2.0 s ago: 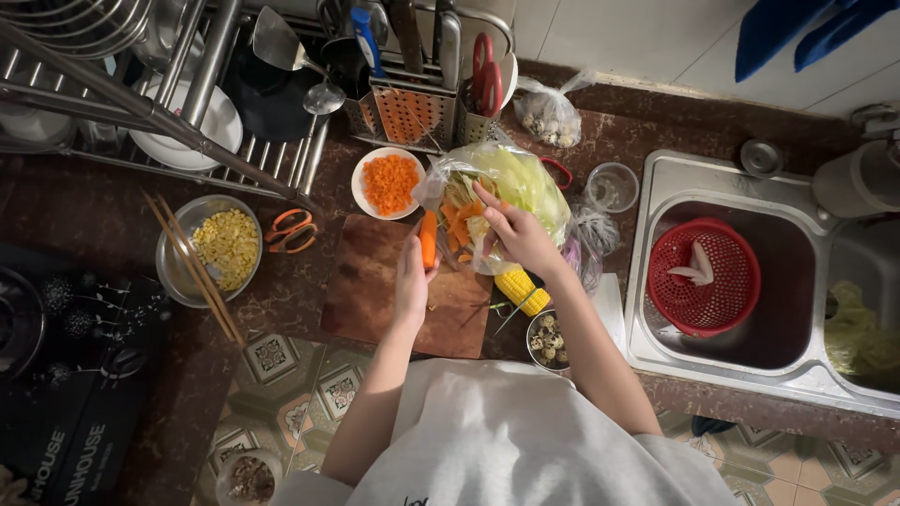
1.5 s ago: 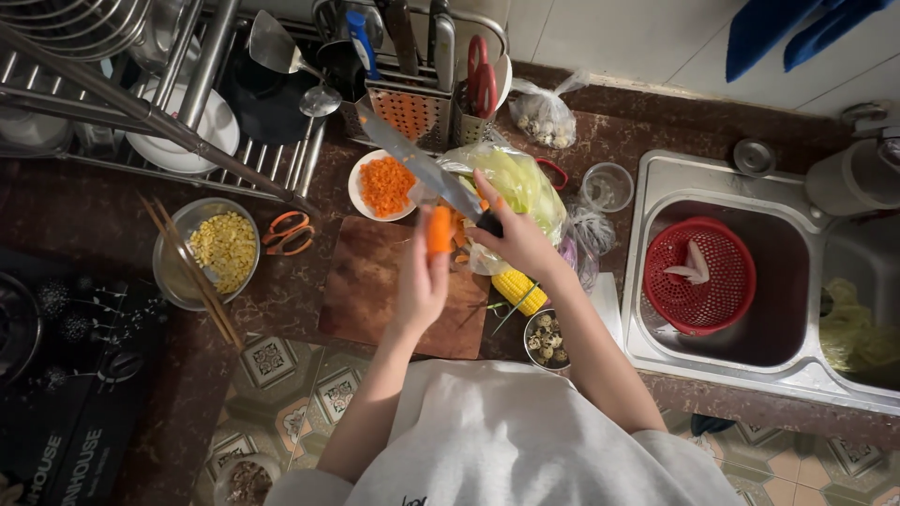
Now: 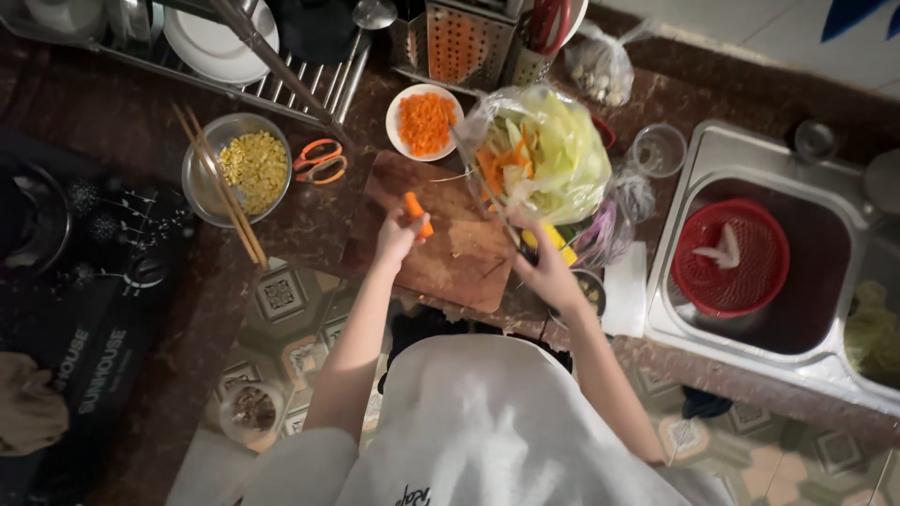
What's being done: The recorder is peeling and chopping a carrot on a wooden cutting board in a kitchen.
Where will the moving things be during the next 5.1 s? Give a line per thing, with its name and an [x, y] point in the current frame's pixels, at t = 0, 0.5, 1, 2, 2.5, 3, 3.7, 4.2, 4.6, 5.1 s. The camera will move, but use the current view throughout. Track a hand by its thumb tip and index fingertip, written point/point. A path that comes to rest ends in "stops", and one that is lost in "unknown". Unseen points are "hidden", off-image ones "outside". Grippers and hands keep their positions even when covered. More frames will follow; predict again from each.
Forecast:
peeled carrot: [418, 215] [398, 227] [381, 225] [390, 214] [390, 215] [385, 222] stops
black-handled kitchen knife: [492, 208] [444, 262] [417, 268] [409, 258] [408, 249] [411, 249] [398, 249] [415, 242] [417, 244] [471, 234]
left hand: [425, 215]/[413, 211] [424, 236]/[407, 211] [406, 253]/[409, 215] [405, 248]/[406, 227] [403, 252]/[405, 233] [397, 233]/[401, 204] [429, 192]/[417, 157] [384, 304]/[395, 270] [381, 295]/[401, 271] [359, 323]/[353, 294]
right hand: [509, 251]/[515, 217] [438, 319]/[454, 284] [418, 320]/[429, 287] [415, 309]/[420, 279] [414, 289]/[419, 260] [412, 296]/[422, 269] [403, 292]/[410, 263] [415, 291]/[424, 265] [423, 289]/[429, 262] [485, 279]/[481, 252]

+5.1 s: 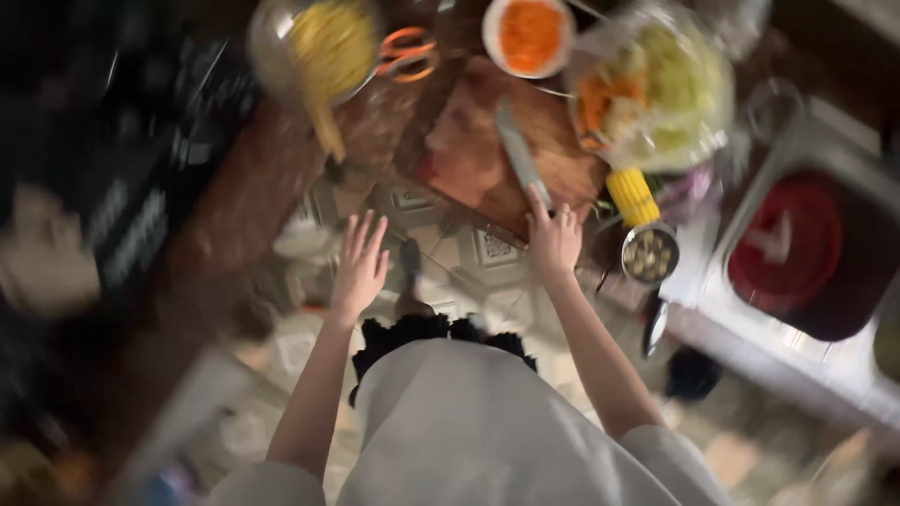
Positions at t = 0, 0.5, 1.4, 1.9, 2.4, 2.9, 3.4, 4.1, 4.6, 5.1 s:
peeled carrot: [455, 122] [455, 122] [667, 220] [649, 211] outside outside outside outside outside outside
black-handled kitchen knife: [523, 162] [808, 224] stops
left hand: [388, 251]/[384, 217] [444, 264]/[433, 222] [580, 278]/[575, 250] [643, 262]/[631, 238] outside/[894, 373] outside outside outside outside outside
right hand: [528, 216]/[529, 185] [701, 233]/[729, 210] [643, 229]/[655, 203] [637, 220]/[623, 212] [849, 370]/[814, 344] outside outside outside outside outside

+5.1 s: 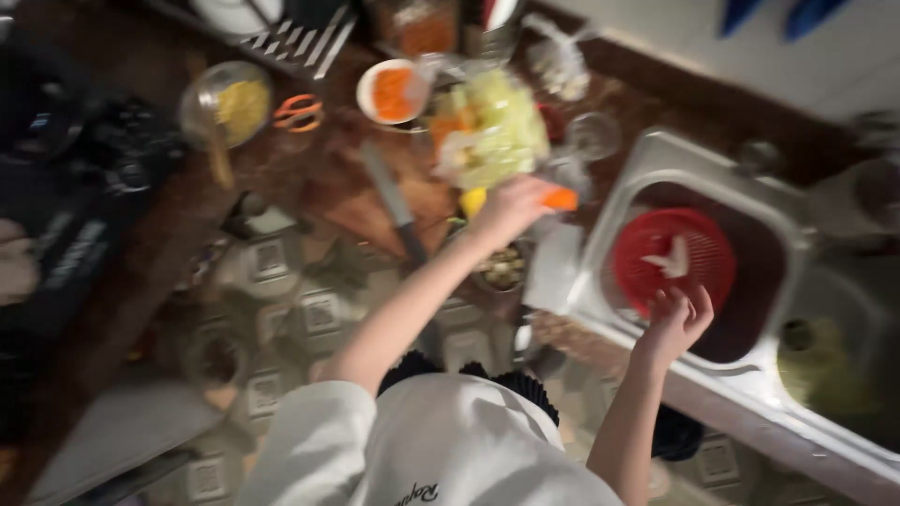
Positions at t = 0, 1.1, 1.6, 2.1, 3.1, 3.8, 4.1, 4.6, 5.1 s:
peeled carrot: [558, 200] [263, 221] [259, 222] [265, 229] [269, 237] stops
black-handled kitchen knife: [394, 204] [240, 214] [203, 228] [198, 235] [212, 236] [229, 227] [233, 238] [250, 250] [242, 254]
left hand: [550, 216]/[554, 189] [267, 225]/[260, 202] [259, 222]/[254, 204] [265, 230]/[261, 214] [268, 235]/[263, 218] [273, 237]/[269, 220] [281, 235]/[272, 216] [283, 232]/[276, 210] [274, 229]/[273, 213]
right hand: [682, 296]/[699, 288] [278, 268]/[274, 232] [243, 291]/[249, 257] [235, 300]/[244, 266] [246, 298]/[254, 266] [255, 282]/[264, 254] [266, 290]/[269, 256] [273, 308]/[286, 279] [269, 317]/[279, 285]

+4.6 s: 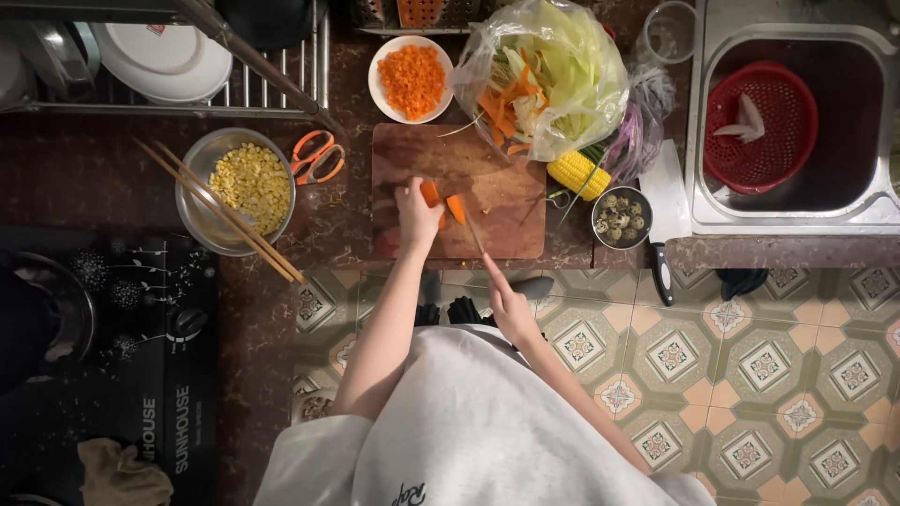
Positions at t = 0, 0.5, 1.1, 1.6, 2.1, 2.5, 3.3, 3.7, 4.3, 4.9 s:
black-handled kitchen knife: [475, 235] [466, 241] [454, 239] [446, 224] [453, 233] [453, 241] [435, 223] [437, 226] [442, 245] [441, 244]
right hand: [493, 287]/[492, 253] [489, 296]/[485, 261] [473, 299]/[469, 264] [462, 280]/[460, 247] [476, 284]/[473, 249] [471, 295]/[468, 257] [450, 284]/[450, 251] [450, 280]/[450, 246] [457, 301]/[457, 265] [456, 300]/[456, 265]

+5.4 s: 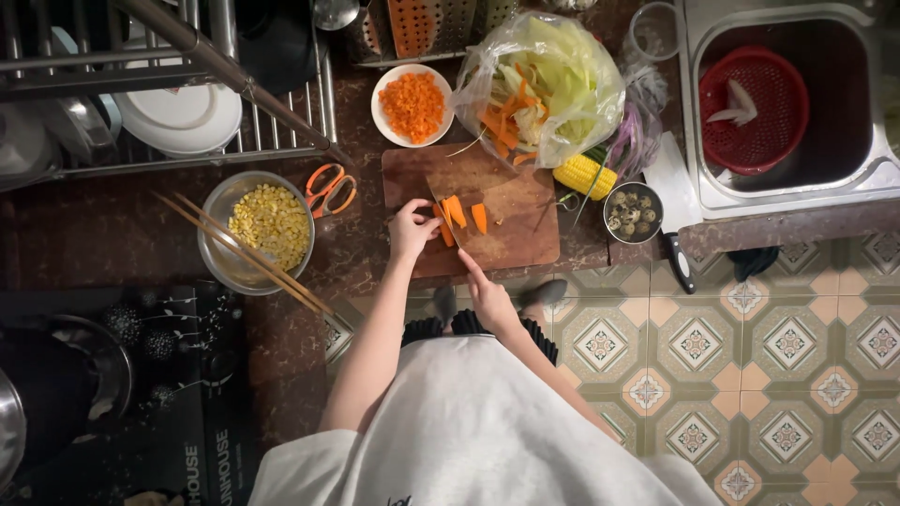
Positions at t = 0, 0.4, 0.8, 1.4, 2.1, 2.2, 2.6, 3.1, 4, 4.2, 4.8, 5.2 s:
black-handled kitchen knife: [450, 231] [460, 243] [457, 246] [456, 252] [448, 226] [448, 228] [449, 238] [452, 249] [446, 224] [433, 223] [452, 222] [461, 242]
left hand: [440, 218]/[433, 204] [438, 216]/[429, 202] [437, 216]/[428, 201] [435, 219]/[423, 201] [436, 218]/[429, 205] [436, 218]/[427, 204] [434, 216]/[427, 202] [435, 217]/[428, 206] [435, 217]/[429, 204] [428, 221]/[419, 199] [450, 228]/[437, 200] [452, 233]/[437, 202]
right hand: [468, 278]/[465, 248] [483, 295]/[477, 259] [481, 300]/[476, 264] [477, 302]/[473, 269] [465, 279]/[461, 245] [469, 284]/[465, 247] [470, 290]/[465, 255] [472, 298]/[468, 264] [458, 265]/[455, 237] [454, 271]/[450, 240] [468, 271]/[466, 243] [477, 289]/[475, 259]

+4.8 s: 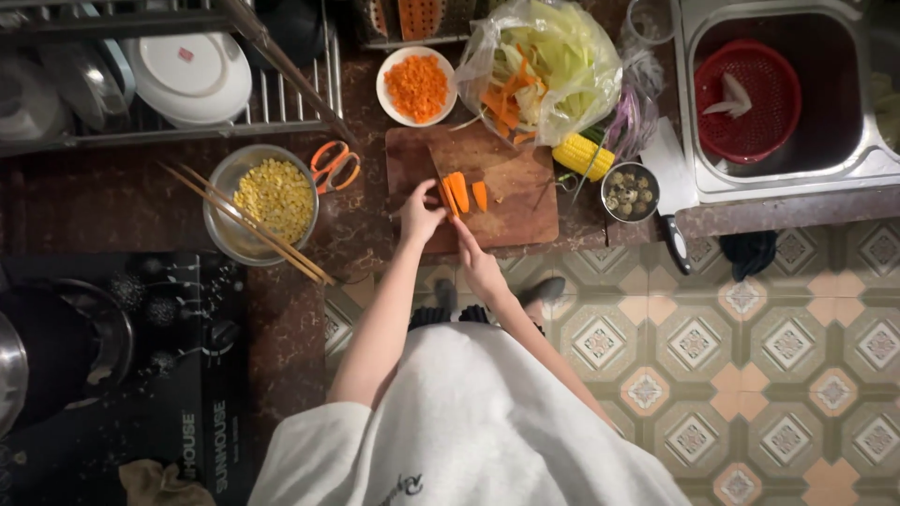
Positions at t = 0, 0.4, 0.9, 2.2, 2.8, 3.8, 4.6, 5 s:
black-handled kitchen knife: [447, 198] [454, 218] [450, 208] [452, 219] [452, 219] [451, 217] [460, 206] [456, 205]
left hand: [446, 210]/[435, 182] [448, 215]/[435, 184] [444, 213]/[434, 184] [439, 211]/[431, 183] [443, 208]/[439, 194] [458, 158]/[440, 120] [463, 140]/[441, 108] [420, 182]/[401, 165]
right hand: [461, 247]/[460, 219] [468, 265]/[468, 236] [468, 257]/[466, 228] [473, 271]/[468, 237] [471, 269]/[468, 236] [466, 261]/[463, 230] [474, 251]/[470, 221] [476, 251]/[473, 227]

